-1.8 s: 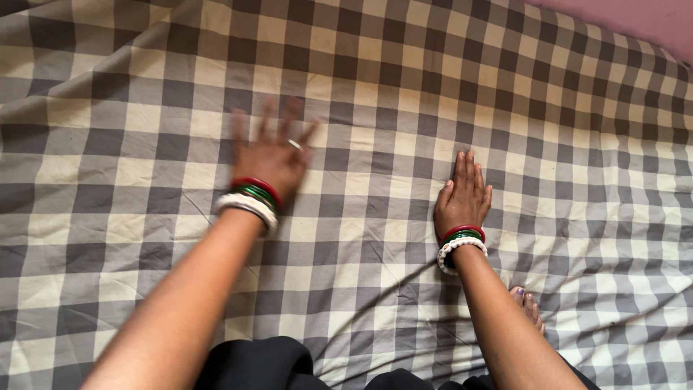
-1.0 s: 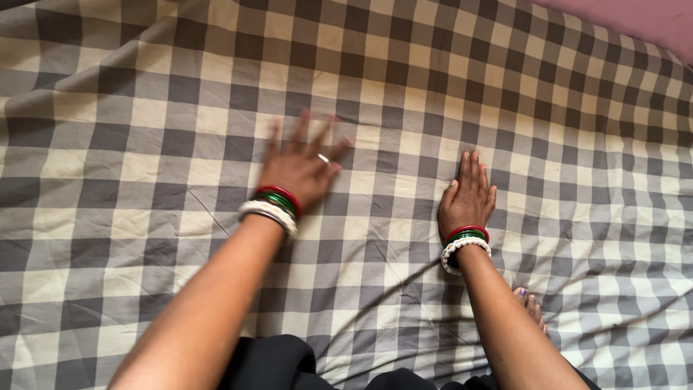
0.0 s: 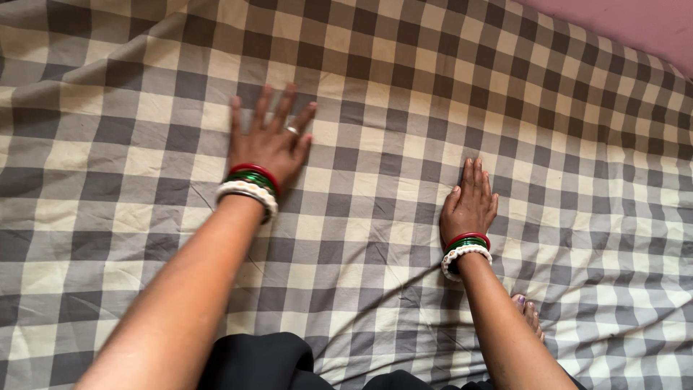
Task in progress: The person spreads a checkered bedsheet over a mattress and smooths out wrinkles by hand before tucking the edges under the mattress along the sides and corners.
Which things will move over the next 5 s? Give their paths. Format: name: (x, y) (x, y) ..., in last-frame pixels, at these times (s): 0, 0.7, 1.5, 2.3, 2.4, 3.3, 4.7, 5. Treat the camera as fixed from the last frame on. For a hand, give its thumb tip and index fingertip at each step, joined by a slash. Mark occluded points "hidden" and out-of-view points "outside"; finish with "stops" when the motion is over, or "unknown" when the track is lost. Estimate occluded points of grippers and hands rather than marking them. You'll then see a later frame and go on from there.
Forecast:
grey and white checkered bedsheet: (346, 190) (342, 191) (338, 192) (338, 190) (336, 188) (355, 150) (299, 158) (323, 204)
left hand: (314, 140)/(318, 107) (289, 136)/(295, 102) (287, 135)/(298, 101) (279, 128)/(284, 94) (280, 127)/(285, 93) (325, 69)/(328, 35) (250, 128)/(247, 87) (240, 169)/(238, 124)
right hand: (457, 191)/(470, 160) (384, 199)/(386, 165) (360, 184)/(365, 146) (310, 196)/(317, 151) (359, 172)/(374, 134) (466, 121)/(489, 93) (384, 128)/(392, 92) (373, 179)/(384, 141)

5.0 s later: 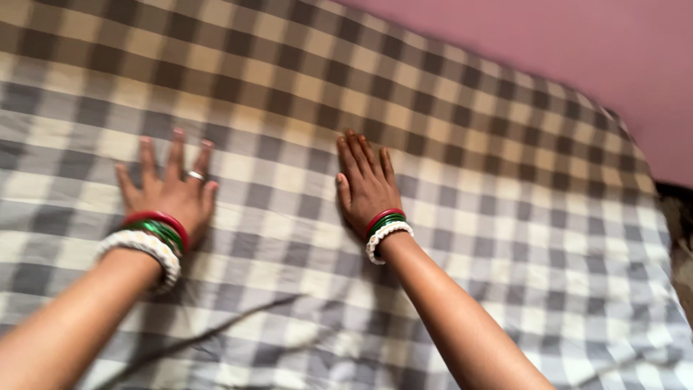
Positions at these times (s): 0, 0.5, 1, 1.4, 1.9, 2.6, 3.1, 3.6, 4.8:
grey and white checkered bedsheet: (303, 206) (408, 228) (441, 199) (458, 182) (502, 170) (516, 163) (506, 168) (498, 175) (511, 210)
left hand: (216, 184)/(208, 142) (393, 228)/(375, 188) (416, 241)/(413, 206) (438, 211)/(431, 178) (560, 210)/(569, 182) (595, 180)/(604, 154) (612, 221)/(625, 198) (601, 215)/(609, 191) (616, 287)/(634, 274)
right hand: (348, 174)/(352, 135) (528, 226)/(555, 207) (505, 221)/(512, 196) (592, 221)/(612, 201) (569, 219)/(584, 193) (646, 210)/(660, 195) (663, 237)/(656, 249) (671, 253)/(661, 257) (668, 291)/(650, 296)

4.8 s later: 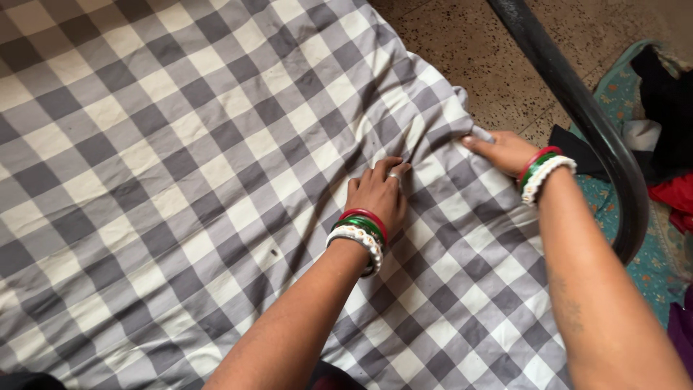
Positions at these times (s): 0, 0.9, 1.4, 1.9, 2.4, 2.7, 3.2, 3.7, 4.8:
grey and white checkered bedsheet: (260, 195) (212, 209) (207, 218) (216, 209) (214, 193) (221, 181) (224, 183) (227, 187) (215, 165)
left hand: (398, 197)/(407, 166) (476, 199)/(426, 189) (446, 197)/(408, 189) (432, 199)/(410, 190) (455, 184)/(434, 170) (495, 164)/(470, 144) (503, 162)/(482, 148) (478, 235)/(492, 192) (373, 159)/(377, 118)
right hand: (464, 142)/(465, 149) (468, 191)/(444, 167) (448, 190)/(443, 157) (455, 171)/(446, 161) (464, 127)/(464, 109) (470, 154)/(448, 152) (485, 151)/(455, 145) (516, 189)/(484, 202) (427, 146)/(433, 102)

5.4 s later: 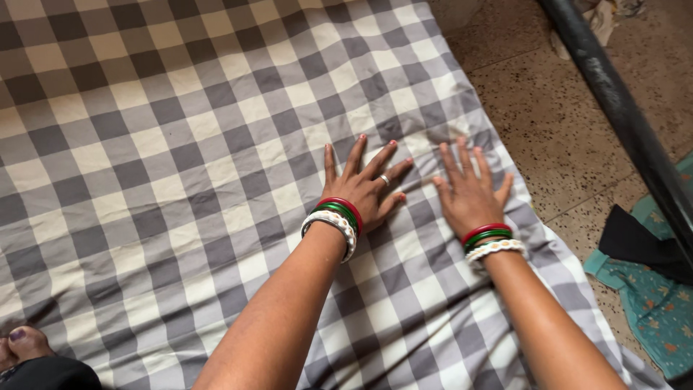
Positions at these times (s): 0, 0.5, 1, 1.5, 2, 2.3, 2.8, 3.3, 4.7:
grey and white checkered bedsheet: (260, 195) (249, 202) (245, 200) (239, 260) (275, 300) (251, 308) (224, 330) (178, 319) (153, 364)
left hand: (403, 195)/(410, 157) (399, 204)/(403, 165) (395, 217)/(398, 177) (329, 226)/(323, 190) (234, 287)/(221, 250) (201, 323)/(192, 280) (167, 355)/(149, 317) (160, 361)/(145, 322) (78, 388)/(63, 341)
right hand: (435, 177)/(442, 142) (442, 129)/(450, 91) (365, 112)/(363, 77) (388, 130)/(391, 94) (301, 247)/(297, 209) (287, 234)/(279, 199) (283, 187)/(284, 145) (135, 272)/(120, 226) (282, 281)/(277, 237)

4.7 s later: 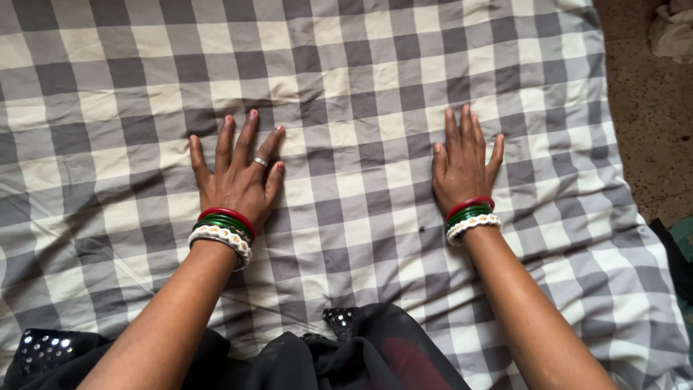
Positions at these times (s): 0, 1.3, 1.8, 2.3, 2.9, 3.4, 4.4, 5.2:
grey and white checkered bedsheet: (330, 173) (188, 144) (206, 163) (247, 181) (251, 198) (241, 206) (333, 232) (363, 239)
left hand: (280, 168)/(280, 129) (226, 173)/(203, 128) (200, 194)/(186, 150) (101, 190)/(82, 145) (160, 279)/(154, 243) (170, 326)/(159, 288) (469, 301)/(463, 270) (591, 375)/(561, 315)
right hand: (439, 147)/(450, 110) (194, 105)/(158, 61) (204, 174)/(183, 127) (266, 141)/(265, 93) (238, 276)/(236, 229) (254, 316)/(249, 277) (500, 256)/(509, 228) (562, 275)/(533, 270)

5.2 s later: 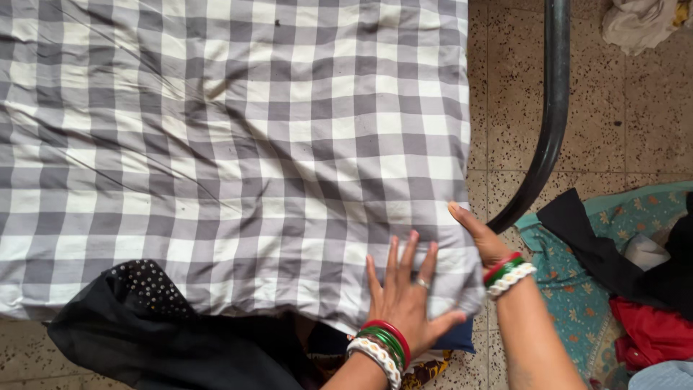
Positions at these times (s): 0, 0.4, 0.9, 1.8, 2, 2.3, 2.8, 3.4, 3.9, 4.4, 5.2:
grey and white checkered bedsheet: (238, 146) (266, 151) (275, 154) (261, 164) (252, 165) (263, 166) (285, 165) (288, 163) (274, 160) stops
left hand: (457, 317)/(430, 242) (433, 297)/(478, 269) (444, 307)/(466, 267) (299, 288)/(298, 298) (293, 278)/(289, 277) (266, 274)/(260, 278) (340, 259)/(338, 265) (311, 256)/(308, 251) (288, 293)/(289, 294) (272, 236)/(277, 243) (265, 224)/(272, 223)
right hand: (450, 209)/(431, 211) (463, 226)/(448, 238) (463, 235)/(470, 227) (451, 259)/(434, 269) (444, 271)/(439, 275) (430, 264)/(431, 276) (495, 239)/(478, 235) (486, 240)/(477, 240) (481, 281)/(477, 279) (462, 239)/(442, 251) (451, 234)/(445, 229)

